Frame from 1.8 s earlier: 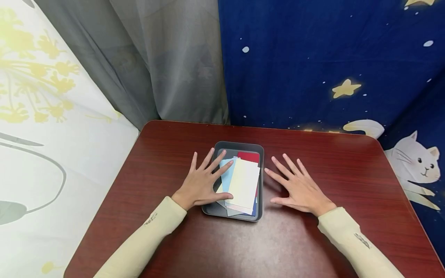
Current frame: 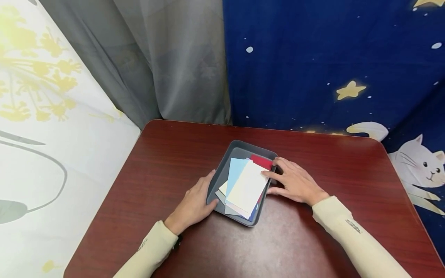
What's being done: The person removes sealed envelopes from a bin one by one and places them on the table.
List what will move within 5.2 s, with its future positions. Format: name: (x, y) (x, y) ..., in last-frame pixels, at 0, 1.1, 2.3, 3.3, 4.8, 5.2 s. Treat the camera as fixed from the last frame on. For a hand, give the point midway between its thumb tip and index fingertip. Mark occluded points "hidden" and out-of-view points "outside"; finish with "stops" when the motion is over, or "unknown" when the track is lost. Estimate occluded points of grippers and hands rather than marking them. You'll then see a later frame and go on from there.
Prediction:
dark gray tray: (243, 183) (254, 185) (260, 195) (262, 200) stops
cream envelope: (249, 186) (249, 186) (249, 186) (258, 207) (262, 194) (267, 187)
left hand: (211, 185) (216, 173) (223, 175) (224, 179) (219, 177) (218, 179)
right hand: (261, 183) (271, 204) (264, 228) (252, 214) (255, 203) (259, 196)

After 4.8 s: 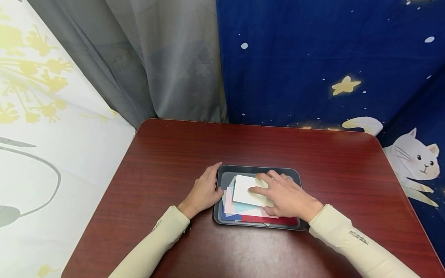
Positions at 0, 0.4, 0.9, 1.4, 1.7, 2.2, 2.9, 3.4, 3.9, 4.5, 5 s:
cream envelope: (259, 192) (265, 185) (275, 172) (289, 162) (297, 159) (303, 158) stops
light blue envelope: (248, 205) (248, 205) (248, 205) (248, 205) (248, 205) (248, 205) (248, 205) (248, 205) (248, 205) (248, 205) (255, 192)
right hand: (252, 201) (257, 193) (268, 178) (279, 165) (286, 158) (294, 155) (293, 155) (296, 154) (290, 161) (261, 189) (250, 203)

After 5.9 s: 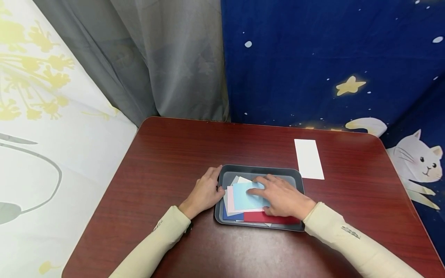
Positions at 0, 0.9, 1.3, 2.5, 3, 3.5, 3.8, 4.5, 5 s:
light blue envelope: (260, 196) (265, 185) (270, 180) (294, 158) (302, 155) (313, 154) (323, 154) (335, 157) (337, 159)
right hand: (251, 202) (258, 192) (262, 187) (288, 164) (295, 160) (307, 157) (316, 157) (327, 155) (327, 156)

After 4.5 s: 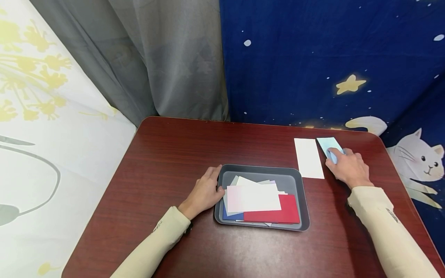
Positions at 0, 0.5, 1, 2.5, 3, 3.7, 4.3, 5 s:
right hand: (327, 155) (327, 156) (326, 155) (273, 166) (255, 181) (247, 205) stops

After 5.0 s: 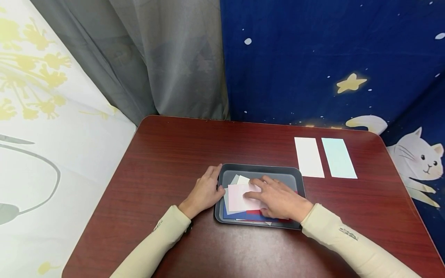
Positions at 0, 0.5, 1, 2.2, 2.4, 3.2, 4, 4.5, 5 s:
pale pink envelope: (254, 197) (255, 195) (259, 189) (274, 174) (277, 171) (293, 160) (318, 156) (340, 157) (358, 158)
right hand: (249, 205) (250, 203) (254, 197) (270, 182) (274, 180) (290, 167) (315, 159) (333, 158) (353, 157)

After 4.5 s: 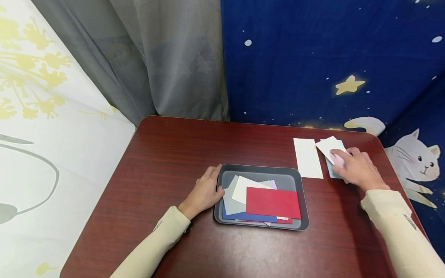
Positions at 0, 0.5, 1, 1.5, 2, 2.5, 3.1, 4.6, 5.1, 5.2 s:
pale pink envelope: (339, 158) (357, 158) (367, 161) stops
right hand: (332, 159) (351, 158) (359, 159) (358, 162) (343, 158) (312, 160) (278, 178) (260, 208) (261, 205) (261, 204)

